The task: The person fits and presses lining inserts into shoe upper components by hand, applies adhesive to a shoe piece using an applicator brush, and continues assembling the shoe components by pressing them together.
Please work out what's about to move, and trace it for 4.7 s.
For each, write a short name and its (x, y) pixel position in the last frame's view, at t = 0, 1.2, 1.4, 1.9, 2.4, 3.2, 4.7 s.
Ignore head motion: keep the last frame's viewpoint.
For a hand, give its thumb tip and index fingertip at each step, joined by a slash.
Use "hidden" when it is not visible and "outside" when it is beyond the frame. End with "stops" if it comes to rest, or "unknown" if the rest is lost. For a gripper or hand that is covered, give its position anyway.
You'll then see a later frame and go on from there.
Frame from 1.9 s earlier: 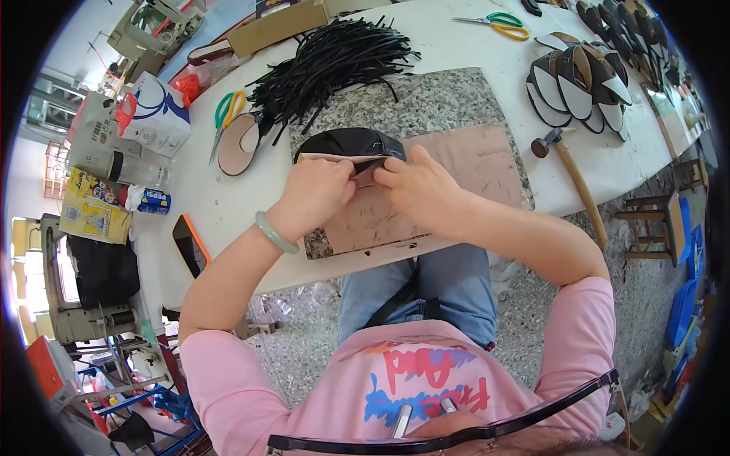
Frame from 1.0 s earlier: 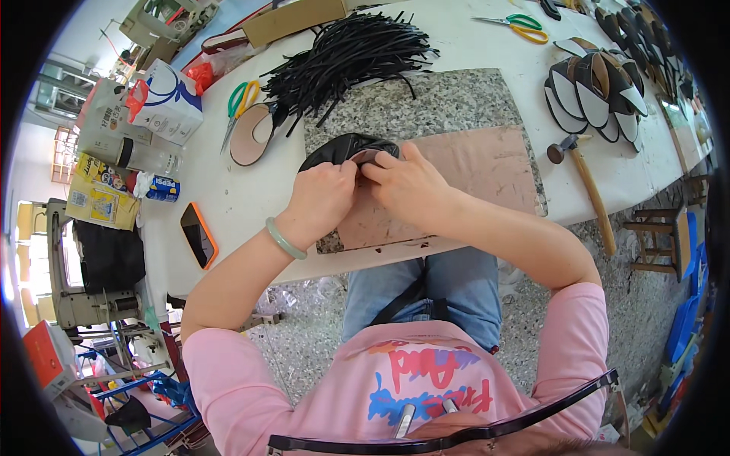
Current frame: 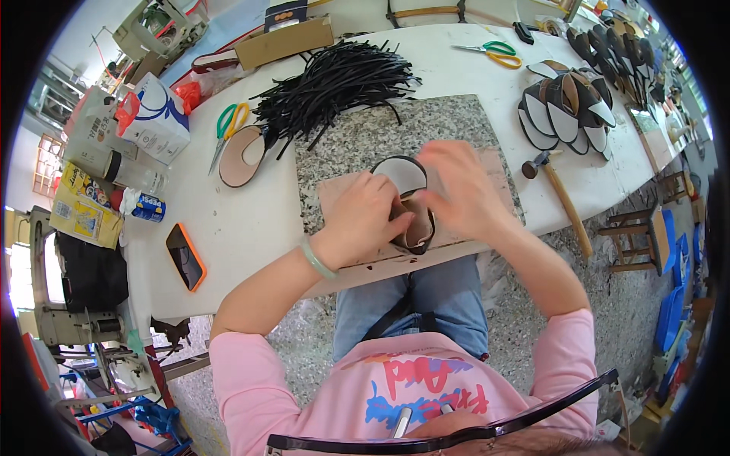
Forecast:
black shoe upper with beige lining: (405, 205) (410, 215) (408, 215) (416, 217) (416, 217) (416, 217) (407, 235)
left hand: (406, 220)/(395, 205) (399, 204)/(403, 192) (392, 214)/(392, 189) (408, 209)/(403, 195) (418, 206)/(409, 190) (416, 210)/(408, 196) (399, 216)/(407, 206)
right hand: (426, 176)/(433, 148) (427, 210)/(436, 198) (428, 206)/(438, 188) (431, 223)/(448, 213) (437, 208)/(450, 212) (439, 208)/(448, 199) (424, 226)/(428, 206)

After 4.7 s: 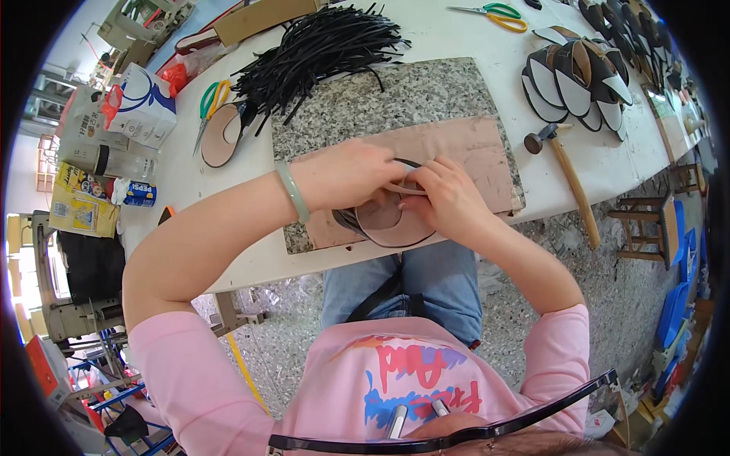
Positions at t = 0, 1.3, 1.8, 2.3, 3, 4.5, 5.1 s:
black shoe upper with beige lining: (390, 212) (388, 196) (376, 204) (363, 201) (367, 194) (343, 161) (374, 155)
left hand: (382, 191)/(390, 179) (364, 181)/(355, 173) (355, 185)/(360, 170) (345, 174)/(343, 155) (328, 202)/(341, 162) (316, 159)/(338, 153) (364, 174)/(371, 169)
right hand: (409, 202)/(414, 180) (418, 162)/(424, 150) (394, 209)/(386, 197) (378, 210)/(363, 196) (361, 199)/(357, 189) (366, 163)/(336, 149) (394, 151)/(377, 159)

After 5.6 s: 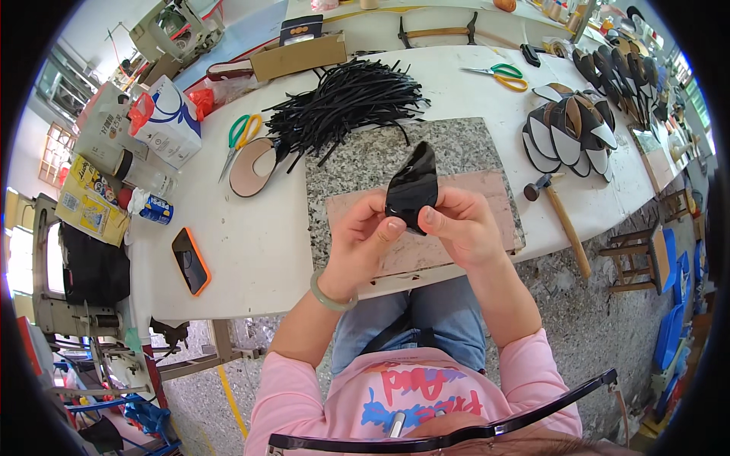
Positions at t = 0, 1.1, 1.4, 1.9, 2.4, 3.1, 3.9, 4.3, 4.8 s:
black shoe upper with beige lining: (412, 189) (431, 210) (440, 198) (435, 203) (445, 213) (360, 228) (329, 244) (228, 176) (255, 158)
wooden-handled hammer: (557, 207) (557, 207) (556, 203) (495, 198) (501, 225) (430, 232) (365, 243) (494, 198) (566, 205)
left hand: (399, 219)/(400, 209) (400, 200)/(400, 186) (416, 187)/(405, 180) (426, 185)/(423, 187) (434, 198)/(441, 186) (352, 241)/(335, 227) (319, 261)/(298, 250) (221, 203)/(230, 216) (227, 172)/(204, 171)
right hand: (422, 209)/(413, 213) (443, 280)/(433, 263) (549, 212)/(559, 195) (485, 209)/(475, 184) (494, 238)/(481, 213) (441, 247)/(408, 221) (388, 259)/(351, 232) (496, 221)/(500, 183) (556, 211)/(565, 202)

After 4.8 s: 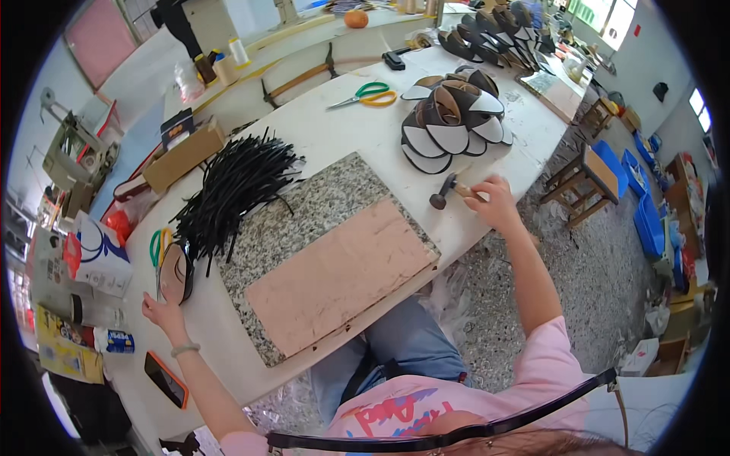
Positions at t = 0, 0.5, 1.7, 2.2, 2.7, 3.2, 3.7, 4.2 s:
black shoe upper with beige lining: hidden (406, 99) (359, 256) (346, 253) (335, 240) (303, 268) (316, 292) (325, 253)
left hand: (163, 288)/(144, 293) (232, 246)/(207, 228) (303, 250)/(311, 244) (294, 229)/(297, 239) (309, 276)/(310, 260) (263, 267)/(290, 242) (325, 331)/(305, 298) (315, 310)/(310, 305)
right hand: (467, 201)/(473, 188) (392, 122)/(419, 87) (315, 259)/(317, 240) (325, 263)/(322, 265) (372, 209)/(347, 205) (332, 257)/(315, 225) (344, 308)/(342, 298) (348, 296)/(345, 291)

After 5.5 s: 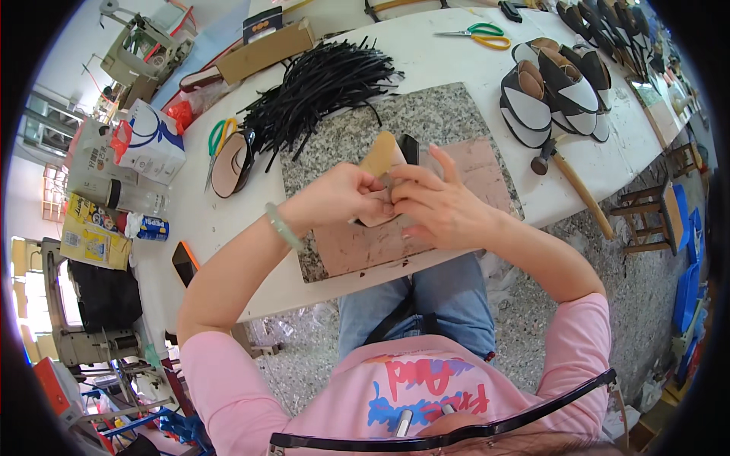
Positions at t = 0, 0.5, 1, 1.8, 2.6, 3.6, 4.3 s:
black shoe upper with beige lining: (386, 171) (383, 240) (391, 166) (378, 159) (336, 172) (324, 193) (390, 194)
left hand: (393, 207)/(390, 209) (376, 236)/(387, 222) (379, 210)/(377, 205) (367, 202)/(358, 199) (346, 211)/(342, 209) (331, 212)/(326, 202) (393, 212)/(377, 198)
right hand: (411, 225)/(408, 218) (451, 248)/(439, 241) (425, 231)/(423, 224) (409, 221)/(409, 216) (392, 226)/(386, 220) (360, 225)/(358, 219) (403, 214)/(396, 198)

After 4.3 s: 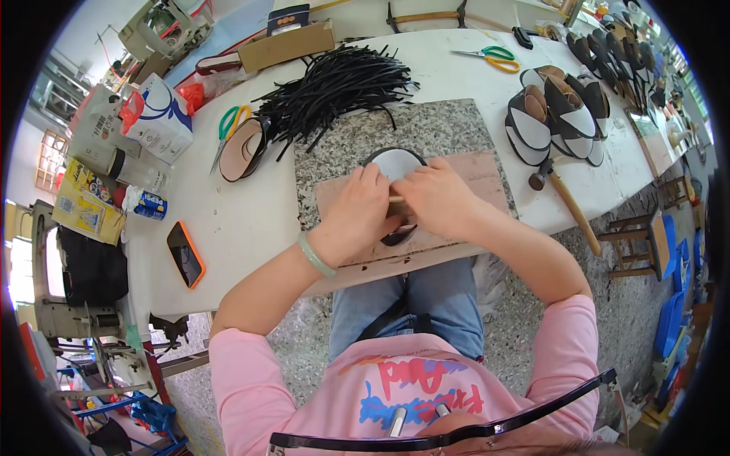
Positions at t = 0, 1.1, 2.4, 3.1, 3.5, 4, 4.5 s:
black shoe upper with beige lining: (397, 194) (404, 215) (410, 216) (381, 209) stops
left hand: (399, 211)/(386, 195) (391, 222)/(402, 204) (403, 203)/(389, 197) (360, 205)/(357, 194) (369, 195)/(355, 189) (368, 199)/(354, 192) (354, 203)/(350, 193)
right hand: (407, 214)/(402, 198) (421, 203)/(428, 196) (440, 232)/(426, 213) (417, 219)/(406, 204) (407, 216)/(398, 196) (402, 215)/(390, 199) (393, 214)/(379, 203)

